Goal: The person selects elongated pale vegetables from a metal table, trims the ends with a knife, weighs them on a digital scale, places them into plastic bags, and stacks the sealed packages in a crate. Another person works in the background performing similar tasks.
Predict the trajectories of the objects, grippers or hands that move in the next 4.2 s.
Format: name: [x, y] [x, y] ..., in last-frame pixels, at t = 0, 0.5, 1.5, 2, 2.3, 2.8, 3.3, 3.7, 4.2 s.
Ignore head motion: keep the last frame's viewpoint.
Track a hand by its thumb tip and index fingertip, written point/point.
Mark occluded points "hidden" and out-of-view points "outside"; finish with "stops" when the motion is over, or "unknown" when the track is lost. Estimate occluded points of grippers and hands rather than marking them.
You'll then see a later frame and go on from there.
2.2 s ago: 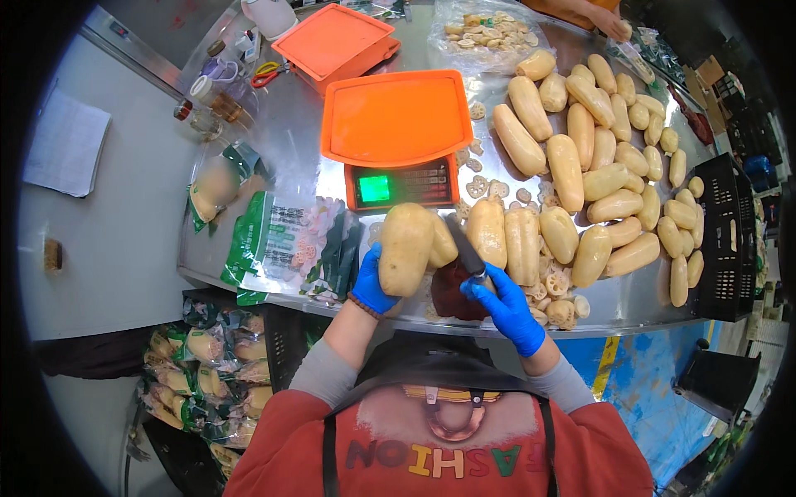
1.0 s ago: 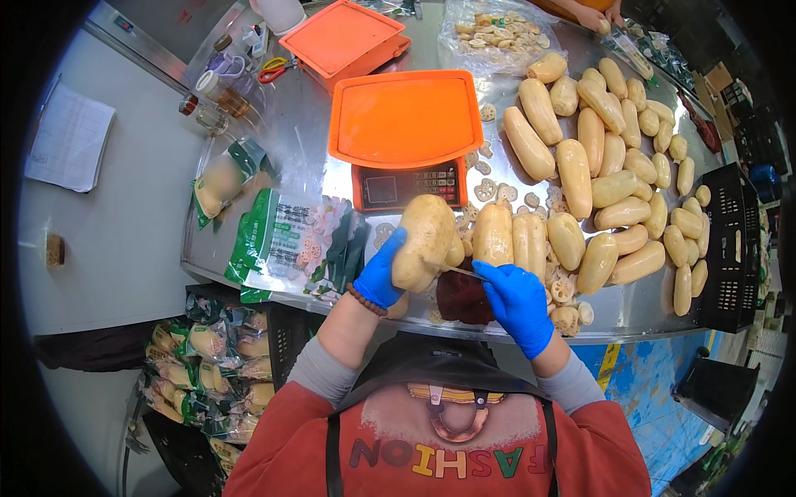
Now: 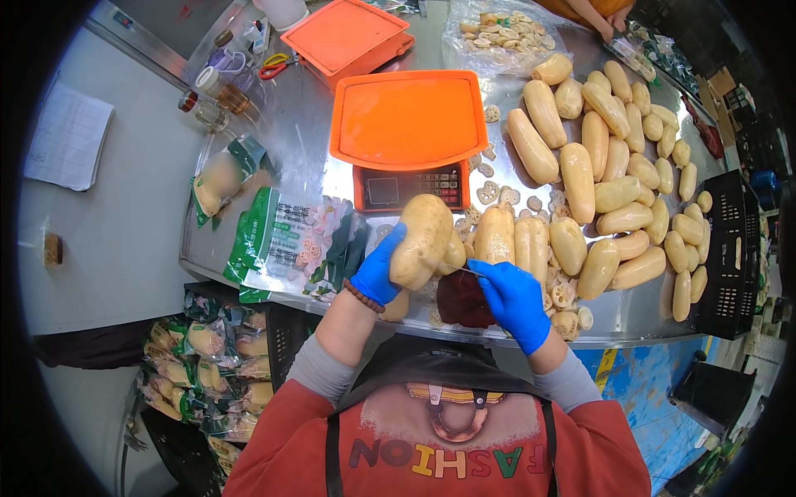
short peeled lotus root: [420, 241] [417, 236] [411, 237] [410, 238] [409, 239] [402, 235] [409, 238] [409, 241] [461, 248]
kitchen knife with wooden handle: [473, 272] [456, 265] [453, 278] [446, 273] [446, 274] [453, 284] [450, 294] [463, 299] [452, 315]
left hand: [400, 224]/[423, 223] [395, 221]/[418, 219] [389, 223]/[412, 219] [387, 225]/[412, 221] [386, 227]/[410, 223] [375, 227]/[402, 218] [382, 230]/[408, 222] [376, 228]/[412, 222] [422, 256]/[435, 231]
right hand: [483, 282]/[476, 265] [480, 279]/[471, 265] [470, 288]/[461, 271] [468, 288]/[460, 273] [465, 290]/[458, 276] [471, 298]/[461, 282] [457, 302]/[446, 282] [472, 309]/[471, 282] [490, 250]/[491, 223]

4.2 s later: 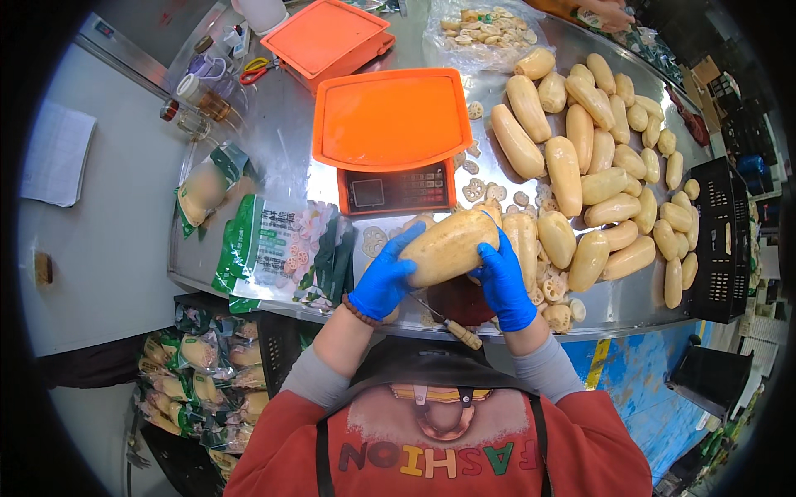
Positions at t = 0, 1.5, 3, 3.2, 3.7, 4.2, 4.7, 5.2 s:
short peeled lotus root: [449, 247] hidden hidden hidden hidden hidden [382, 287] [380, 280]
stubby peeled lotus root: [675, 216] [675, 216] [670, 220] [669, 216] [661, 221] [669, 226] [532, 205] [509, 184]
left hand: [410, 257]/[422, 231] [402, 244]/[399, 225] [371, 252]/[366, 251] [368, 255]/[364, 254] [373, 250]/[369, 250] [386, 243]/[377, 246] [389, 267]/[366, 237] [400, 293]/[365, 257]
right hand: [479, 249]/[478, 220] [614, 276]/[618, 264] [676, 217]/[688, 227] [673, 216]/[684, 224] [658, 226]/[671, 222] [666, 239]/[673, 235] [525, 230]/[546, 198] [597, 186]/[607, 183]

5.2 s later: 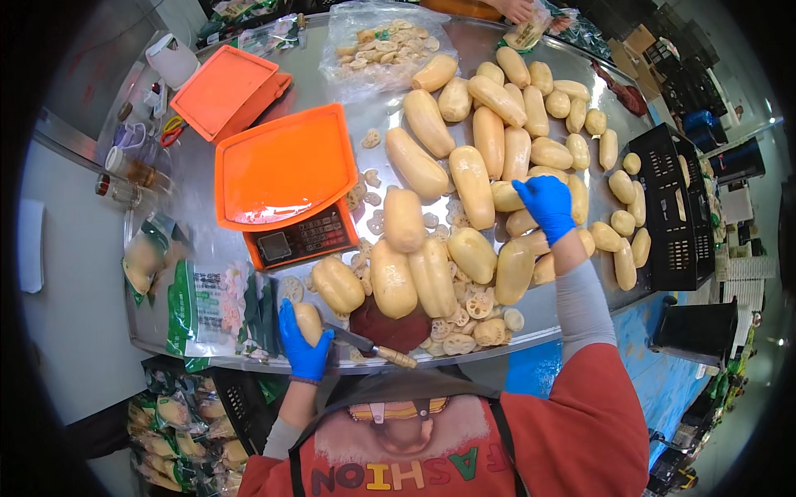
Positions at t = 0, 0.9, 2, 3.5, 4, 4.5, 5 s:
short peeled lotus root: [307, 324] [309, 324] [304, 326] [262, 291] [259, 196] [263, 196] [246, 234]
long peeled lotus root: [516, 153] [518, 148] [535, 135] [285, 167] [281, 175] [281, 175] [294, 172]
left hand: [329, 333]/[288, 305] [329, 333]/[289, 305] [323, 332]/[281, 307] [258, 296]/[234, 268] [258, 182]/[229, 175] [226, 189]/[219, 181] [256, 247]/[226, 210]
right hand: [515, 189]/[527, 183] [507, 160]/[532, 137] [548, 147]/[535, 139] [295, 190]/[309, 135] [326, 184]/[332, 158] [351, 192]/[354, 168] [312, 184]/[317, 157]

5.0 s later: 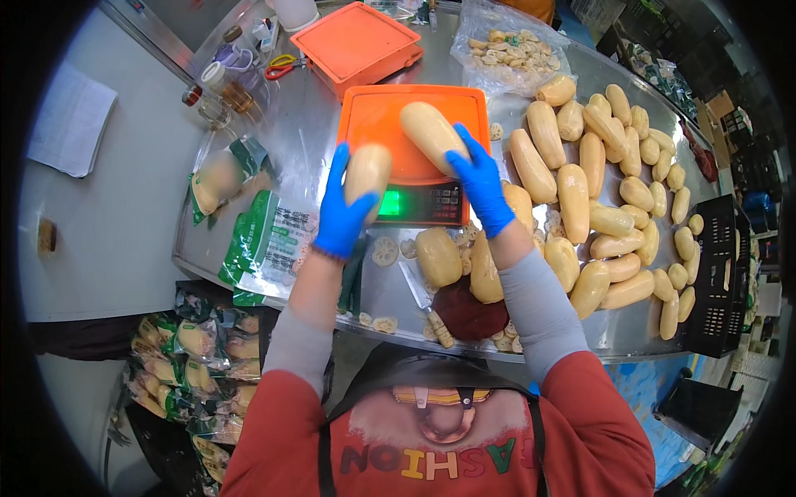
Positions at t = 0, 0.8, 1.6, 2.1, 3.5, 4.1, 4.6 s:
short peeled lotus root: [366, 181] hidden hidden hidden hidden [367, 298] [367, 298]
kitchen knife with wooden handle: [429, 309] [429, 309] [436, 317] [513, 282] [473, 316] hidden hidden
long peeled lotus root: [434, 138] [417, 281] [392, 241] [425, 267] [446, 257] [420, 314] [407, 249]
left hand: [378, 196]/[347, 153] [378, 267]/[420, 257] [349, 249]/[405, 231] [428, 305]/[411, 239] [455, 299]/[436, 224] [394, 290]/[410, 289] [338, 270]/[334, 269]
right hand: [451, 154]/[454, 132] [467, 238]/[453, 216] [435, 334]/[435, 296] [507, 297]/[511, 273] [487, 324]/[493, 296] [459, 313]/[442, 271] [455, 255]/[432, 252]

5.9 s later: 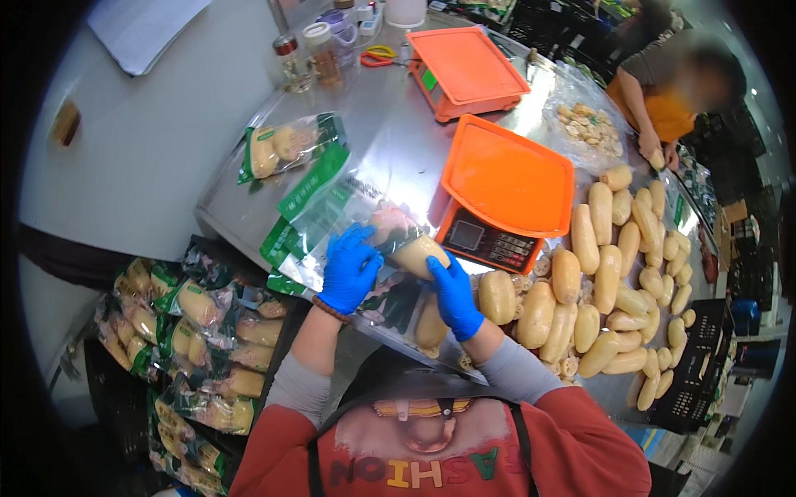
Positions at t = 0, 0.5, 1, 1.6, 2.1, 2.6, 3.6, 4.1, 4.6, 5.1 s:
short peeled lotus root: [432, 323] [432, 323] [432, 323] [432, 323] [448, 333] [472, 282] [410, 284] [358, 257] [332, 249] [376, 317]
long peeled lotus root: [413, 251] [387, 232] [380, 230] [369, 225] [366, 225] [366, 225] [366, 225] [363, 224] [355, 225] [422, 283]
green and clear printed plastic bag: [350, 214] [360, 220] [368, 238] [363, 249] [361, 248] [364, 250] [361, 250] [352, 244] [342, 242] [391, 315]
left hand: [382, 262]/[379, 256] [419, 292]/[424, 277] [354, 276]/[352, 271] [353, 268]/[360, 274] [338, 262]/[345, 268] [399, 308]/[388, 288] [391, 294]/[393, 300] [390, 304]/[392, 308] [386, 296]/[389, 297] [370, 339]/[375, 334]
right hand: [424, 268]/[430, 245] [419, 269]/[409, 258] [417, 247]/[398, 244] [411, 266]/[403, 253] [457, 333]/[446, 309] [492, 269]/[458, 272] [414, 304]/[418, 278] [393, 296]/[390, 273] [380, 283]/[373, 266] [416, 314]/[416, 261]

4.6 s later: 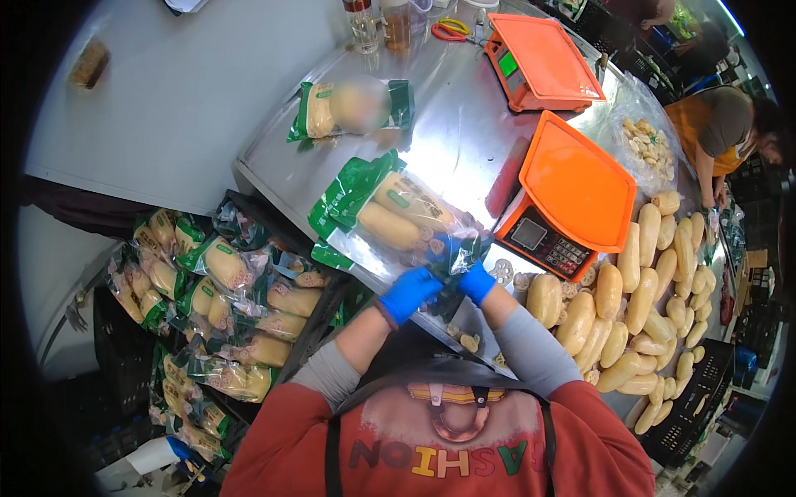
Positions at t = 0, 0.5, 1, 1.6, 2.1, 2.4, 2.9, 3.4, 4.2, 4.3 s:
short peeled lotus root: [389, 226] [450, 290] [420, 357] [254, 363] [277, 323] [281, 313] hidden hidden hidden hidden
long peeled lotus root: [413, 203] [488, 279] [450, 339] [269, 336] [286, 292] [288, 280] [288, 272] hidden hidden hidden
green and clear printed plastic bag: [400, 220] [468, 322] [420, 390] [222, 401] [252, 322] [257, 312] [246, 307] [254, 275] [283, 292] [283, 292]
left hand: [435, 281]/[437, 282] [428, 331]/[433, 326] [399, 388]/[369, 355] [244, 365]/[235, 354] [253, 305]/[252, 298] [249, 295]/[251, 287] [266, 289]/[228, 283] [298, 266]/[283, 242] [415, 256]/[408, 252] [411, 254]/[404, 252]
right hand: [430, 266]/[425, 247] [478, 311]/[486, 256] [452, 311]/[447, 296] [259, 364]/[242, 320] [355, 335]/[354, 312] [379, 342]/[379, 324] [417, 343]/[415, 324] [466, 356]/[466, 338] [623, 317]/[644, 308] [618, 310]/[641, 298]

